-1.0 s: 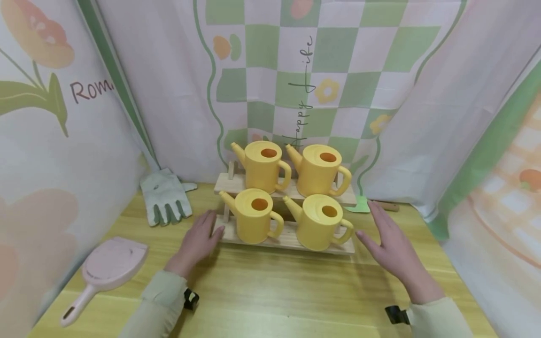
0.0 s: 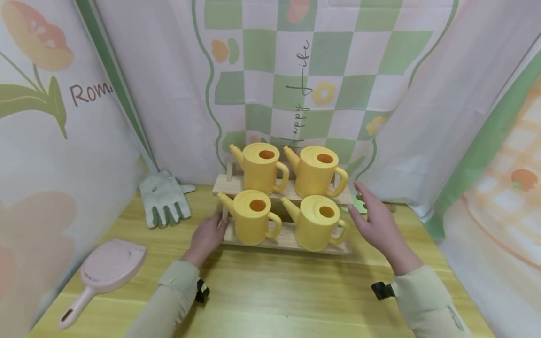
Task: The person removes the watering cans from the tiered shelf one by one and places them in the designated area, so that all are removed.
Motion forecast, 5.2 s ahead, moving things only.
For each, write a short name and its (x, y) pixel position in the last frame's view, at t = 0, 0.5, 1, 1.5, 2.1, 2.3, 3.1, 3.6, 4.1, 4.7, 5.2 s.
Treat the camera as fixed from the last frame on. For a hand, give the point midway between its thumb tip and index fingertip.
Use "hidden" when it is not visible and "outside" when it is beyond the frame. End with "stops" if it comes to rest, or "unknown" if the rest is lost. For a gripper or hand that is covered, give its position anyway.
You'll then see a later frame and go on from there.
yellow watering can: (316, 172) (316, 172) (316, 172) (316, 171) (316, 171) (316, 172) (325, 169) (343, 167) (362, 173) (388, 185) (392, 195)
right hand: (363, 194) (360, 185) (356, 180) (353, 180) (353, 181) (354, 181) (365, 176) (383, 177) (404, 184) (432, 200) (432, 213)

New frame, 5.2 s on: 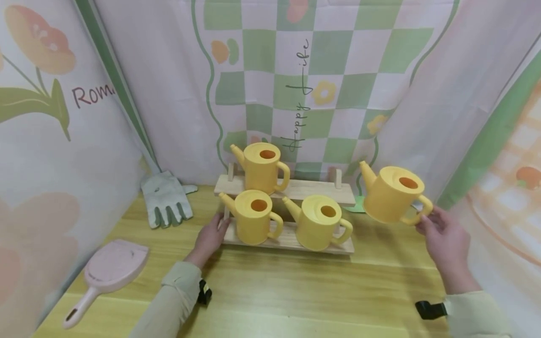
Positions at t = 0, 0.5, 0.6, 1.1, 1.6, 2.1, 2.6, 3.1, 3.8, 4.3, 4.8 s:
yellow watering can: (393, 194) (388, 204) (386, 206) (370, 208) (360, 208) (353, 209) stops
right hand: (435, 211) (428, 220) (424, 221) (408, 222) (400, 223) (399, 224) (401, 206) (373, 188) (330, 177) (308, 174) (295, 171)

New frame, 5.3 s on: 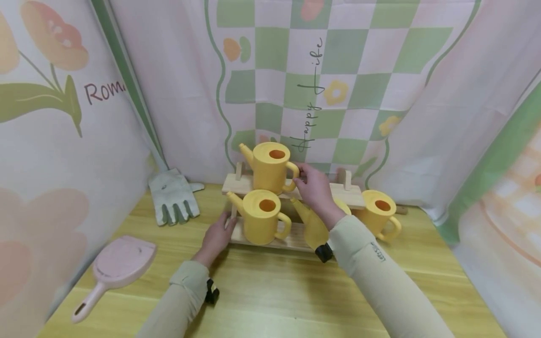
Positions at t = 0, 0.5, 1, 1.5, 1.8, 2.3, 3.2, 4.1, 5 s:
yellow watering can: (270, 167) (275, 166) (288, 158) (312, 156) (331, 159) (359, 164) (403, 182) (439, 196) (433, 213)
right hand: (304, 172) (311, 170) (325, 166) (353, 165) (373, 168) (402, 175) (448, 197) (481, 216) (471, 232)

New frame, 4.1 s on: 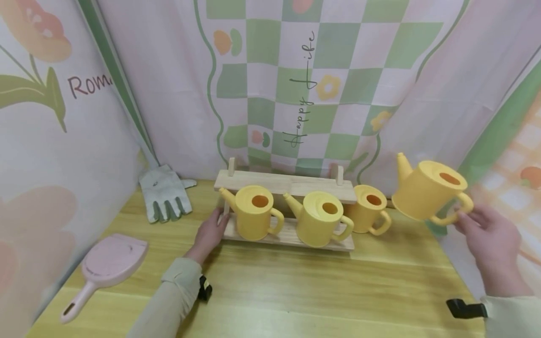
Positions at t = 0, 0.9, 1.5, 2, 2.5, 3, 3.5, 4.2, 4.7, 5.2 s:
yellow watering can: (428, 191) (424, 207) (413, 212) stops
right hand: (468, 209) (459, 225) (445, 228) (442, 230) (445, 228) (419, 217) (379, 222) (363, 225) stops

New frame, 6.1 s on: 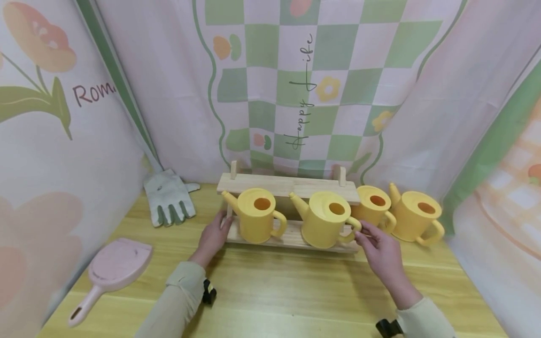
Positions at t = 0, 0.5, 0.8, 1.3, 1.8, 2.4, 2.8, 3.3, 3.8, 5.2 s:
pale yellow watering can: (325, 220) (337, 221) (347, 223) (366, 227) (385, 234) (397, 244) (393, 250) (387, 251) (383, 251) (380, 249)
right hand: (367, 228) (381, 231) (392, 235) (412, 242) (432, 252) (444, 264) (440, 268) (431, 268) (421, 272) (427, 258)

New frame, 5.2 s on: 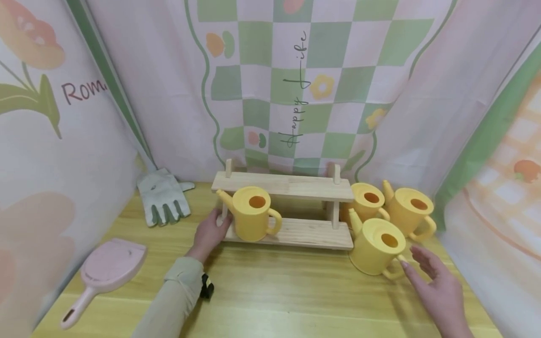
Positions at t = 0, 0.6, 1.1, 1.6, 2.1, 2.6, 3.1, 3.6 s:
right hand: (420, 254) (419, 251) (418, 244) (389, 230) (365, 225) (342, 220) (322, 220) (307, 223)

